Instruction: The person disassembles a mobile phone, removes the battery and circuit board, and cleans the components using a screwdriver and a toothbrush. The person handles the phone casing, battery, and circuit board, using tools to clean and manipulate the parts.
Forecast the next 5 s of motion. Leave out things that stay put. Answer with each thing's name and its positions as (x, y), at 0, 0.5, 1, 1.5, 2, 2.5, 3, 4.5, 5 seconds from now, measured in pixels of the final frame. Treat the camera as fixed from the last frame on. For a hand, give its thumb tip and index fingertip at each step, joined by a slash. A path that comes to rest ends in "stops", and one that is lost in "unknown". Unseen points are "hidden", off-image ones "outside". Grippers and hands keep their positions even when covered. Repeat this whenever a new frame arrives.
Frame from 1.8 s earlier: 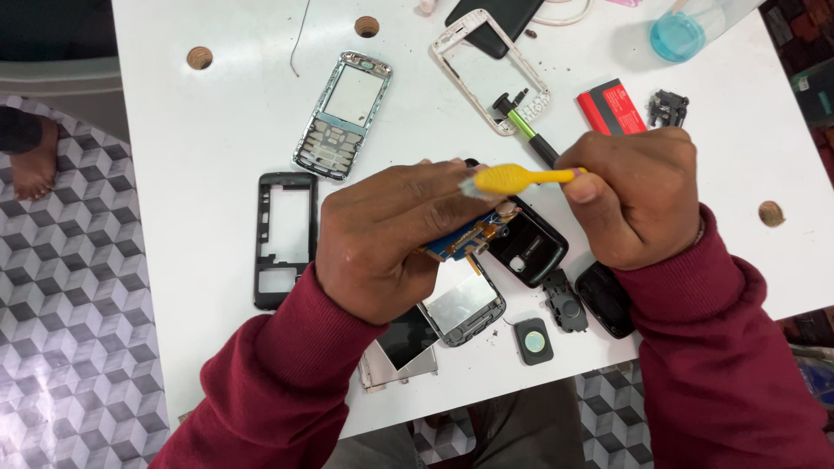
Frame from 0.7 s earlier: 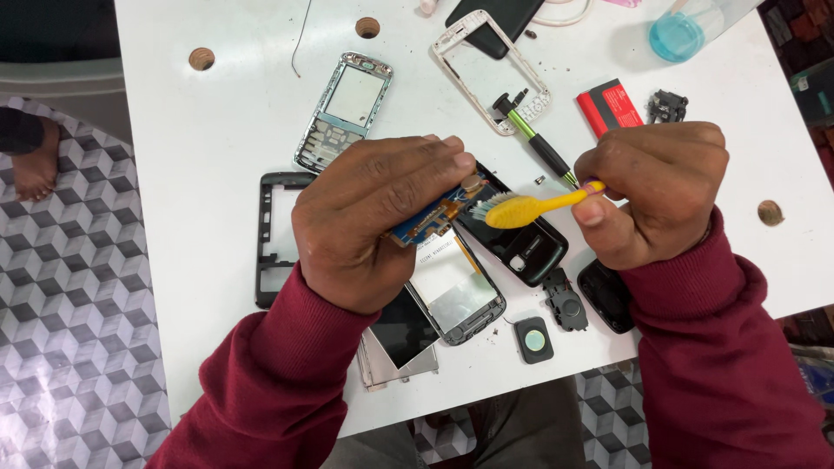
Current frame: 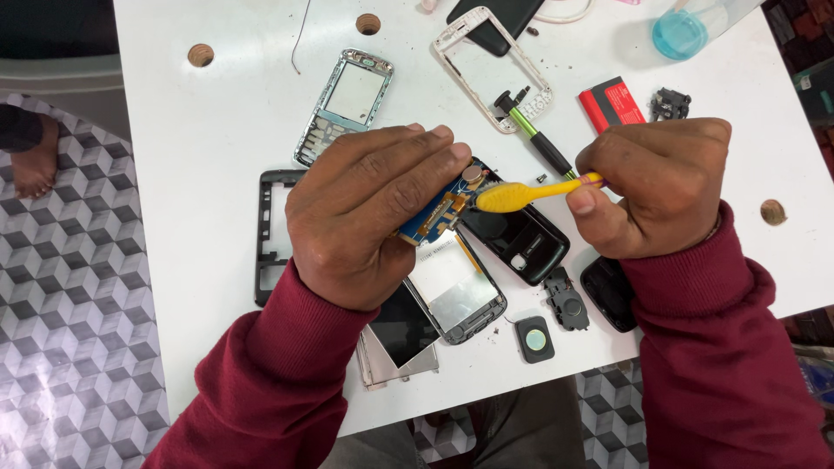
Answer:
yellow toothbrush: (584, 182) (578, 194) (581, 178) (581, 180) (578, 185) (573, 178) (548, 163) (579, 100) (562, 117)
blue circuit board: (437, 212) (435, 205) (439, 210) (436, 210) (438, 209) (437, 209) (428, 179) (416, 176) (429, 191)
left hand: (446, 178)/(460, 148) (431, 175)/(460, 146) (436, 178)/(466, 149) (432, 177)/(463, 151) (429, 180)/(460, 149) (427, 183)/(460, 152) (385, 165)/(429, 111) (444, 175)/(423, 119) (455, 192)/(440, 171)
right hand: (571, 187)/(594, 179) (564, 195)/(576, 194) (574, 179)/(584, 181) (578, 178)/(588, 174) (580, 187)/(589, 178) (575, 179)/(587, 180) (557, 158)/(574, 192) (581, 105)/(615, 112) (527, 159)/(552, 138)

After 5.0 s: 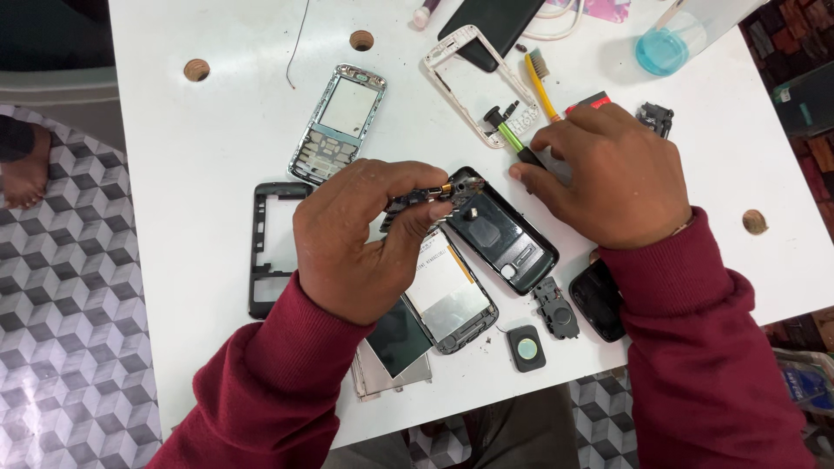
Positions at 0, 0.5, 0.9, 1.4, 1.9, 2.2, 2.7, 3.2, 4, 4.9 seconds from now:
blue circuit board: (424, 199) (429, 170) (424, 165) (435, 175) (447, 183) (453, 186) (436, 196) (443, 208) (453, 211) (405, 195)
green and black screwdriver: (526, 155) (595, 169) (625, 177) (612, 185) (565, 206) (579, 184) (570, 162) (578, 171) (596, 150) (501, 201)
left hand: (449, 200)/(435, 179) (434, 196)/(435, 210) (421, 182)/(434, 190) (435, 189)/(442, 192) (438, 191)/(442, 193) (451, 200)/(447, 189) (431, 197)/(450, 162) (447, 211)/(458, 174) (459, 219)/(467, 178) (420, 173)/(391, 135)
right hand: (521, 166)/(545, 146) (570, 169)/(596, 143) (594, 191)/(614, 145) (590, 188)/(589, 161) (557, 196)/(632, 150) (557, 184)/(602, 133) (576, 174)/(617, 104) (580, 189)/(692, 109) (641, 152)/(709, 59) (497, 208)/(535, 166)

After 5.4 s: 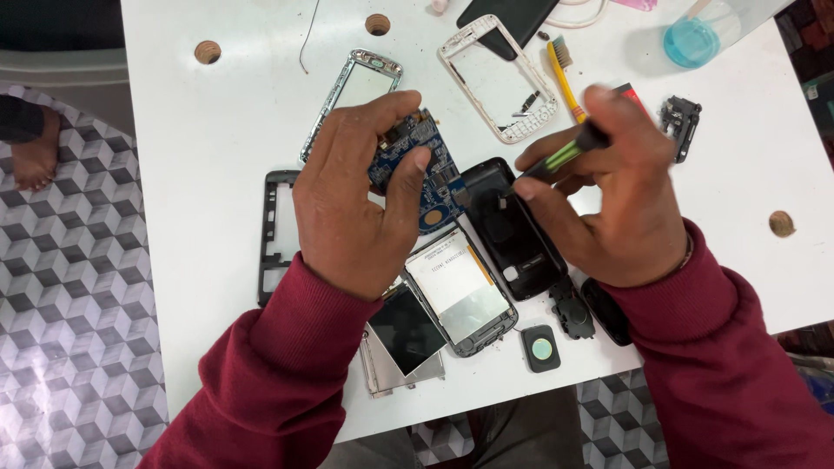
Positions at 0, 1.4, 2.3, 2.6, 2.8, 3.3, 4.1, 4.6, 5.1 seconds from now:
blue circuit board: (424, 176) (446, 178) (455, 196) (452, 199) (454, 203) (454, 211) stops
green and black screwdriver: (554, 162) (580, 168) (615, 132) (545, 171) (554, 164) (591, 151) (663, 103) (701, 89) (701, 86)
tiny metal connector: hidden hidden hidden hidden hidden (491, 201) (575, 155) (585, 154) (595, 150)
left hand: (424, 146)/(407, 103) (473, 220)/(471, 199) (471, 220)/(469, 209) (474, 215)/(470, 202) (477, 219)/(471, 206) (485, 224)/(474, 203) (483, 212)/(468, 203) stops
right hand: (524, 177)/(594, 92) (560, 175)/(586, 138) (580, 158)/(667, 75) (532, 174)/(596, 111) (550, 163)/(606, 108) (586, 148)/(669, 101) (701, 80)/(724, 37) (760, 68)/(783, 34) (762, 45)/(779, 30)

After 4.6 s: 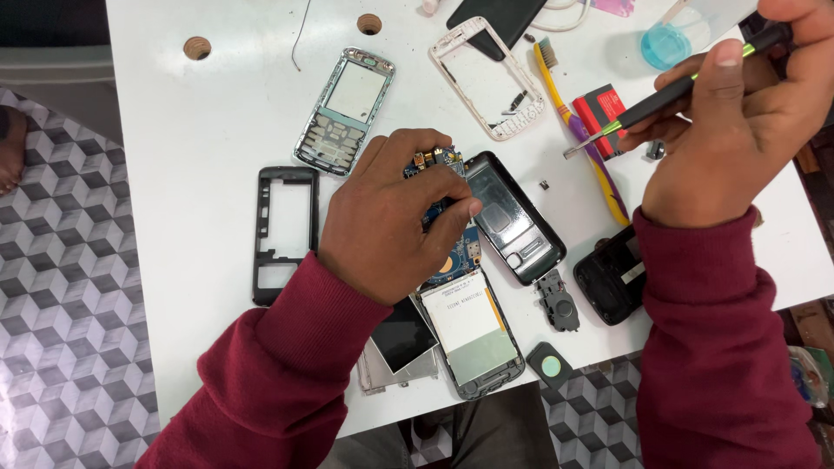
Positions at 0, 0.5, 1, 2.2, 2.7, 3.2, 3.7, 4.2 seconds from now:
blue circuit board: (443, 211) (441, 212) (442, 212) (437, 166) (440, 181) (441, 191) (448, 183) (449, 186)
green and black screwdriver: (675, 92) (674, 89) (663, 93) (604, 119) (605, 124) (599, 124) (594, 127) (593, 120)
tiny metal connector: (568, 154) (577, 150) (548, 114) stops
left hand: (474, 210)/(457, 201) (472, 209)/(458, 203) (472, 210)/(458, 201) (438, 154)/(384, 149) (436, 156)/(392, 153) (441, 158)/(412, 158) (441, 156)/(426, 146) (440, 160)/(429, 151)
right hand: (728, 73)/(748, 42) (730, 52)/(744, 38) (705, 55)/(724, 46) (612, 80)/(652, 52) (608, 87)/(651, 56) (605, 82)/(647, 57) (599, 98)/(642, 66) (604, 101)/(648, 69)

